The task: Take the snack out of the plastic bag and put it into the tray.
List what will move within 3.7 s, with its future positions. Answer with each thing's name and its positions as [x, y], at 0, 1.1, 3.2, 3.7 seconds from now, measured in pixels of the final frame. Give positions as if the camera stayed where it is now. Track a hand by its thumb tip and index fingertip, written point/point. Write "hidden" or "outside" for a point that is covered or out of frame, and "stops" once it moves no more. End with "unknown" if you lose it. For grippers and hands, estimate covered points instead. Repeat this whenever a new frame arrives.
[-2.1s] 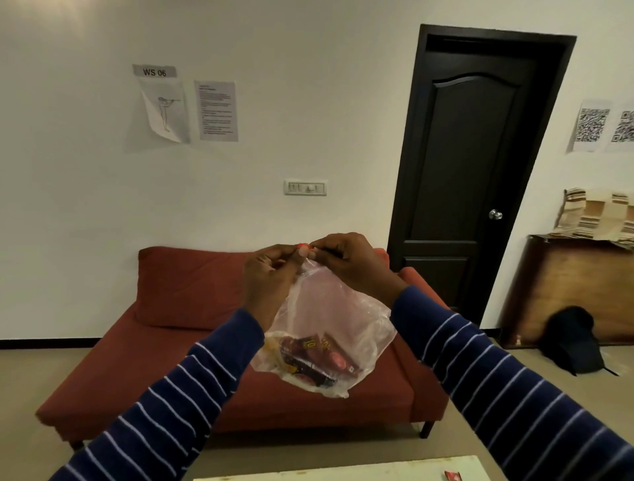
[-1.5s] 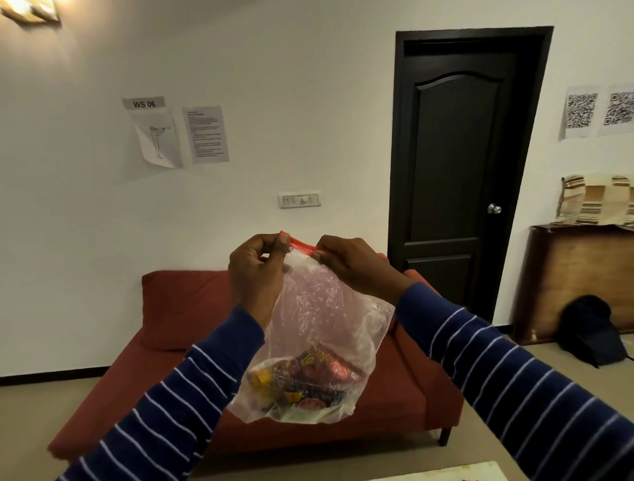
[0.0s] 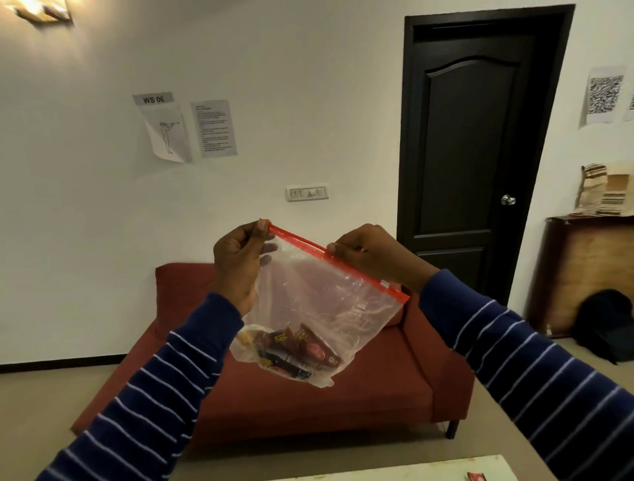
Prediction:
clear plastic bag with red zipper: [312, 307] [340, 349] [314, 431] [298, 444]
salted peanuts packet: [282, 362] [311, 393] hidden outside
left hand: [264, 224]/[271, 228] [290, 282]/[280, 274] [296, 400]/[293, 360] [278, 428]/[277, 385]
right hand: [326, 246]/[343, 262] [322, 276]/[320, 281] [298, 402]/[304, 403] [299, 332]/[300, 337]

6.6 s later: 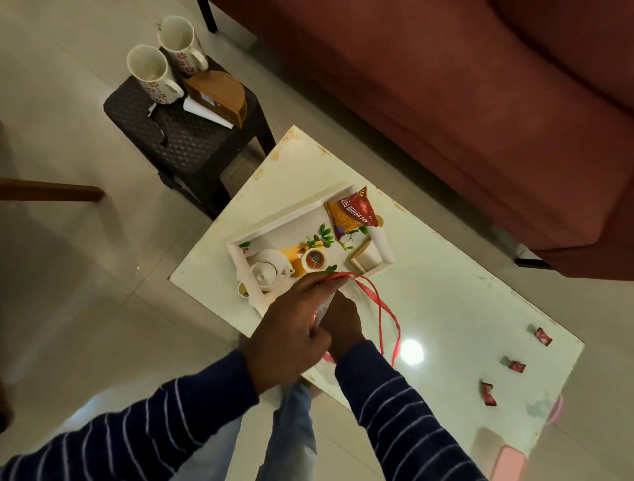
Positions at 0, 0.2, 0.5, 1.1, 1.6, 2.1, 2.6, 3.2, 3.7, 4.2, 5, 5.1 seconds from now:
clear plastic bag with red zipper: [362, 315] [361, 287] [320, 264] [292, 273] [284, 266] [289, 260] [295, 260] [334, 285] [318, 272] [299, 292] [285, 317] [288, 314]
red and yellow aloo bhujia packet: hidden [320, 294] [391, 247] [382, 248] [365, 258] [364, 248] [373, 252] stops
salted peanuts packet: hidden hidden hidden [261, 285] [256, 276] hidden hidden hidden [313, 297] [374, 268] [346, 241] [345, 241]
left hand: [327, 324]/[343, 271] [313, 301]/[326, 249] [298, 279]/[312, 230] [241, 280]/[268, 241] [245, 273]/[268, 232] [260, 264]/[280, 226] [270, 265]/[286, 225] [316, 314]/[342, 264] [307, 290]/[308, 250] [260, 309]/[278, 269] [270, 328]/[289, 312] [283, 324]/[290, 307]

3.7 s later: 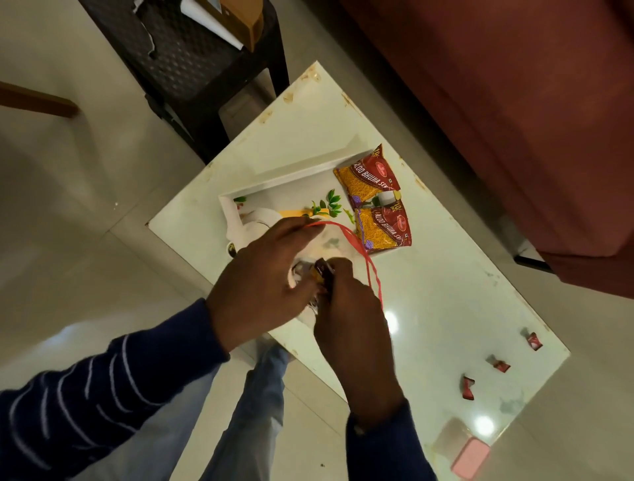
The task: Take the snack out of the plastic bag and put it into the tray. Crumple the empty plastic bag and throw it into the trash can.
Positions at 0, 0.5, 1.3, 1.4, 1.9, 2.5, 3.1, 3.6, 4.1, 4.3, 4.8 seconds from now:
clear plastic bag with red zipper: [332, 253] [299, 269] [288, 309] [291, 305] [307, 249] hidden hidden hidden hidden hidden hidden
salted peanuts packet: [317, 278] [396, 256] [356, 213] stops
left hand: [315, 272]/[323, 223] [252, 284]/[280, 240] [263, 312]/[288, 294] [280, 309]/[290, 288] [333, 414]/[377, 356] unknown
right hand: [318, 293]/[323, 265] [411, 276]/[413, 256] [370, 207]/[375, 205] [376, 208]/[386, 202] [359, 413]/[455, 301] unknown

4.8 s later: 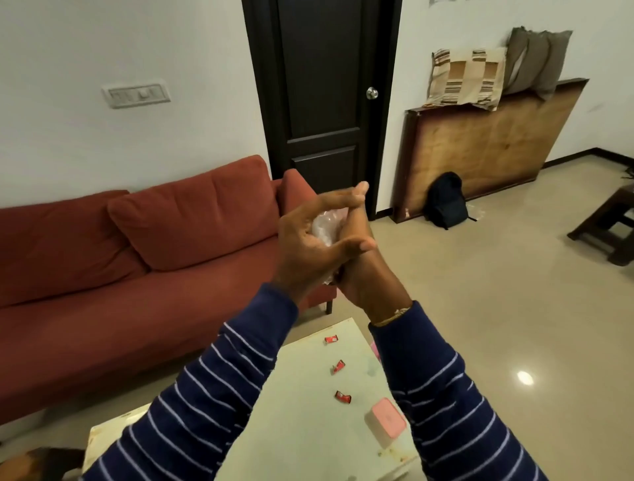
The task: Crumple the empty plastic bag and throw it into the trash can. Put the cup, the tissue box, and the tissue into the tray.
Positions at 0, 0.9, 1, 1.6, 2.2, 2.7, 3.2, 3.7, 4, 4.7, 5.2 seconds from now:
clear plastic bag with red zipper: [329, 226] [399, 268] [407, 273] [417, 332] [392, 354] [392, 354] [392, 354] [392, 354] [392, 354] hidden hidden
left hand: [372, 236]/[359, 206] [410, 234]/[417, 237] [416, 239]/[424, 239] [392, 304]/[387, 301] [375, 325]/[375, 325] [353, 341]/[343, 331] [260, 380]/[239, 358] [214, 413]/[164, 390] [176, 426]/[113, 411] outside outside

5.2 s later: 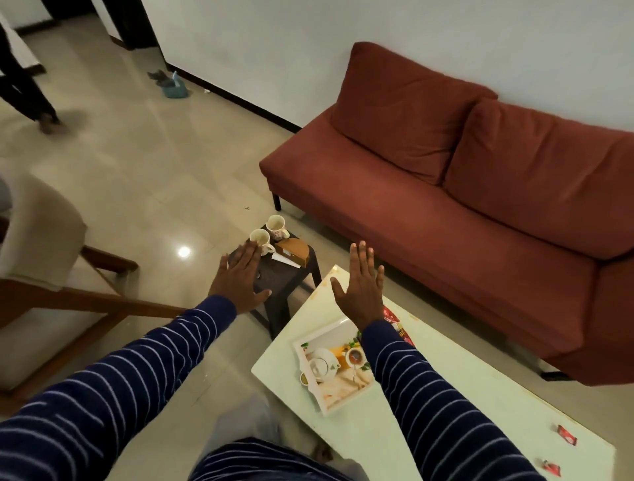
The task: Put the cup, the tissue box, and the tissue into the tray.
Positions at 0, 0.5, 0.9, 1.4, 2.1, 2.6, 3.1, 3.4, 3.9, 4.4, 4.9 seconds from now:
white patterned mug: [260, 241] [260, 241] [260, 241] [261, 242] [304, 300] [324, 350] [317, 352] stops
left hand: [271, 290]/[258, 245] [238, 242]/[233, 219] [249, 244]/[249, 225] [259, 249]/[259, 232] [302, 311]/[308, 289] [320, 359]/[329, 332] [315, 360]/[323, 335] [311, 358]/[321, 333] [293, 321]/[299, 299] [266, 235]/[262, 212] [275, 233]/[276, 216]
right hand: [333, 276]/[356, 246] [281, 240]/[291, 229] [270, 241]/[272, 237] [268, 246]/[266, 250] [314, 312]/[309, 313] [333, 362]/[330, 365] [325, 366]/[323, 367] [323, 363]/[322, 363] [328, 326]/[335, 329] [289, 238]/[294, 234] [285, 231]/[286, 232]

